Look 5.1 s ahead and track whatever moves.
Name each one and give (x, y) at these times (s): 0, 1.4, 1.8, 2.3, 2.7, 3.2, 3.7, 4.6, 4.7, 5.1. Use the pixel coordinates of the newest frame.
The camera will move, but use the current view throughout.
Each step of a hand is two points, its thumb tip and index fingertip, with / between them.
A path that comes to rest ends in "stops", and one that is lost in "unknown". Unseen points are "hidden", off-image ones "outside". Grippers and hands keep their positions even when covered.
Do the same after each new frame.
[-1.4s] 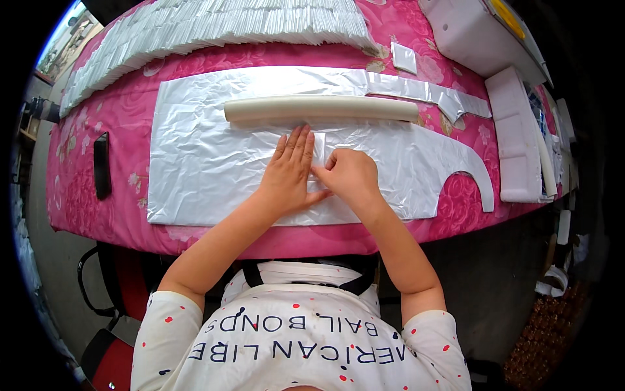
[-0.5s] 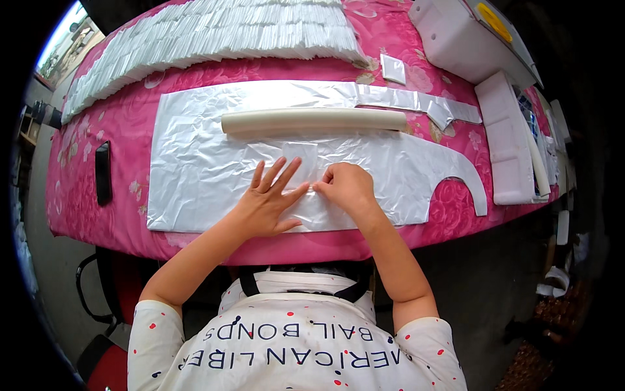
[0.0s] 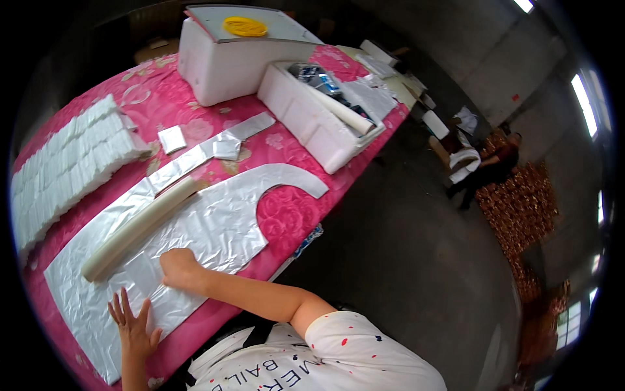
off-white plastic tube: (139, 226) (139, 226) (139, 226) (139, 226) (139, 226) (139, 226) (139, 226) (143, 232) (155, 242) (170, 262)
white plastic apron: (146, 273) (137, 338) (145, 348) (155, 360) (151, 358) (157, 348) (162, 175) (171, 138) stops
left hand: (160, 328)/(142, 304) (187, 386)/(181, 376) (171, 380)/(162, 370) (161, 365)/(153, 357) (157, 360)/(154, 352) (161, 358)/(152, 347) (161, 361)/(146, 347) (165, 330)/(150, 308) (172, 314)/(149, 287) (194, 277)/(161, 243)
right hand: (167, 279)/(170, 270) (152, 359)/(130, 332) (157, 381)/(144, 371) (163, 356)/(162, 355) (159, 357)/(147, 350) (165, 338)/(147, 327) (173, 177)/(171, 168) (186, 224)/(173, 204) (196, 247)/(187, 226) (233, 227)/(221, 209)

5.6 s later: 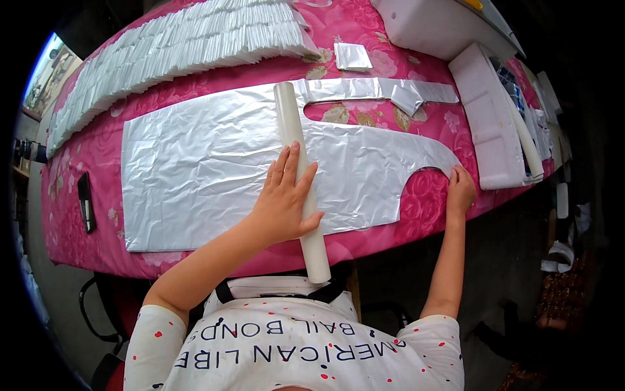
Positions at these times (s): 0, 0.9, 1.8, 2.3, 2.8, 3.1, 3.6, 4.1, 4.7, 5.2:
off-white plastic tube: (302, 183) (300, 177) (301, 185) (298, 185) (298, 185) (298, 185) (296, 185) (281, 184) (174, 192) (156, 186)
white plastic apron: (314, 164) (269, 167) (245, 167) (246, 166) (234, 164) (233, 161) (196, 168) (229, 176) (173, 173) (159, 167)
left hand: (316, 213)/(314, 164) (273, 202)/(279, 196) (285, 193)/(285, 156) (285, 192)/(284, 157) (287, 193)/(285, 156) (290, 193)/(287, 155) (255, 117)/(268, 109) (220, 95)/(227, 91) (139, 246)/(140, 235) (173, 263)/(151, 238)
right hand: (455, 172)/(458, 166) (280, 250)/(277, 230) (303, 248)/(325, 249) (336, 82)/(328, 81) (328, 52)/(316, 32) (147, 190)/(150, 170) (260, 190)/(248, 163) (259, 206)/(245, 167) (170, 221)/(151, 195) (139, 184)/(153, 147)

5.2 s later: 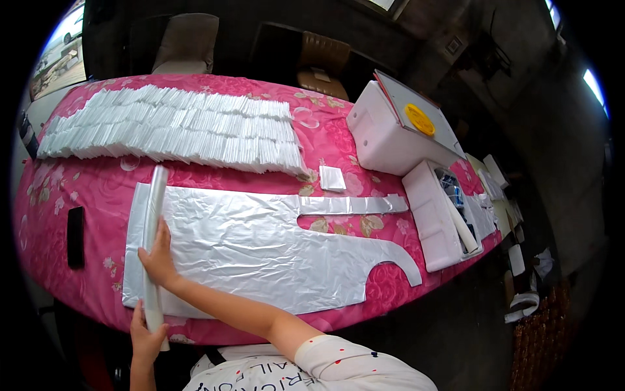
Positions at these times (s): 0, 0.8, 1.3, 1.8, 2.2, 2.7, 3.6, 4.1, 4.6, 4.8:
off-white plastic tube: (150, 254) (214, 255) (209, 304) (204, 317) (209, 339) (233, 281) (298, 237) (248, 272) (246, 213) (246, 213)
white plastic apron: (150, 237) (217, 233) (215, 287) (214, 292) (280, 248) (241, 261) (242, 268) (245, 286) (241, 279) (242, 279)
left hand: (165, 328)/(140, 301) (196, 303)/(208, 298) (199, 342)/(211, 345) (190, 350)/(208, 353) (187, 382)/(193, 369) (213, 299)/(217, 272) (253, 343)/(255, 307) (263, 347)/(264, 317) (244, 348)/(249, 328) (241, 341)/(244, 331)
right hand: (136, 247)/(155, 218) (197, 246)/(204, 225) (248, 211)/(250, 206) (238, 245)/(238, 247) (318, 199)/(318, 201) (260, 205)/(260, 206) (312, 253)/(311, 233) (277, 276)/(263, 259) (267, 254)/(246, 242) (266, 305)/(242, 295)

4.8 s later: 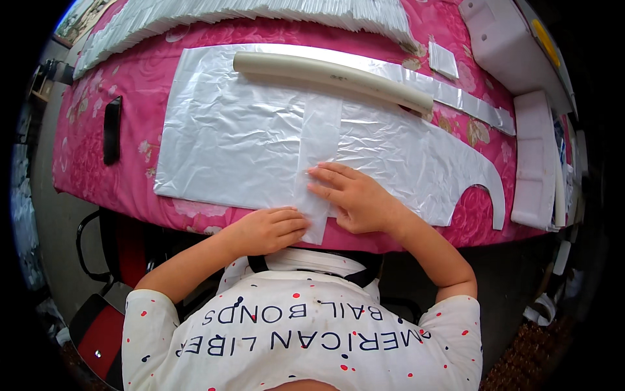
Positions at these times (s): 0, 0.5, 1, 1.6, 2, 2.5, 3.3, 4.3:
white plastic apron: (317, 161) (319, 168) (324, 130) (325, 128) (320, 162) (317, 136) (321, 133) (241, 234)
left hand: (296, 241)/(304, 229) (301, 236)/(313, 161) (318, 180)/(318, 136) (306, 163)/(321, 137) (296, 192)/(317, 167) (306, 141)/(287, 112) (343, 177)/(321, 112) (240, 233)/(241, 228)
right hand: (340, 200)/(314, 183) (338, 184)/(325, 173) (333, 146)/(335, 159) (344, 151)/(330, 133) (341, 178)/(330, 167) (329, 137)/(336, 150) (332, 150)/(345, 151) (247, 232)/(238, 212)

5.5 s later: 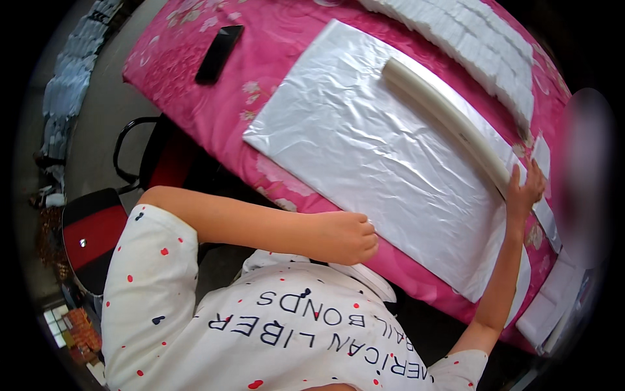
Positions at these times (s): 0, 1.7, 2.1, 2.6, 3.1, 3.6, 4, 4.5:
off-white plastic tube: (467, 129) (462, 124) (488, 164) (470, 206) (450, 202) (449, 216) (456, 220) (453, 220)
white plastic apron: (430, 166) (430, 166) (430, 166) (430, 166) (430, 166) (425, 172) (442, 183) (403, 157)
left hand: (352, 252)/(367, 242) (391, 313)/(424, 306) (371, 212)/(384, 204) (402, 201)/(429, 182) (433, 241)/(460, 205) (432, 256)/(450, 232) (457, 267)/(473, 238) (322, 114)/(325, 109)
right hand: (518, 168)/(530, 158) (500, 178)/(507, 166) (488, 213)/(506, 198) (440, 250)/(478, 225) (456, 243)/(477, 222) (513, 295)/(520, 290) (493, 269)/(495, 266) (419, 277)/(437, 272)

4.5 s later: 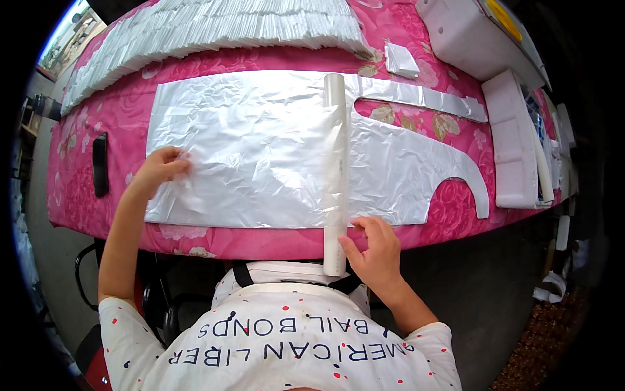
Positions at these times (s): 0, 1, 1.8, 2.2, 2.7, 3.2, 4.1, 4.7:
off-white plastic tube: (336, 172) (349, 176) (345, 175) (345, 175) (345, 175) (343, 173) (269, 173) (188, 168)
white plastic apron: (278, 152) (266, 149) (276, 146) (269, 144) (243, 144) (274, 151) (259, 170) (182, 154)
left hand: (185, 164)/(189, 158) (337, 181)/(337, 143) (331, 184)/(332, 145) (331, 180)/(328, 140) (302, 146)/(301, 111) (317, 79)/(331, 91) (194, 165)/(201, 153) (173, 221)/(167, 204)
right hand: (340, 240)/(356, 224) (346, 162)/(363, 178) (485, 85)/(477, 68) (193, 131)/(195, 124) (270, 160)/(264, 128) (335, 223)/(329, 186) (228, 282)/(200, 245) (185, 202)/(170, 174)

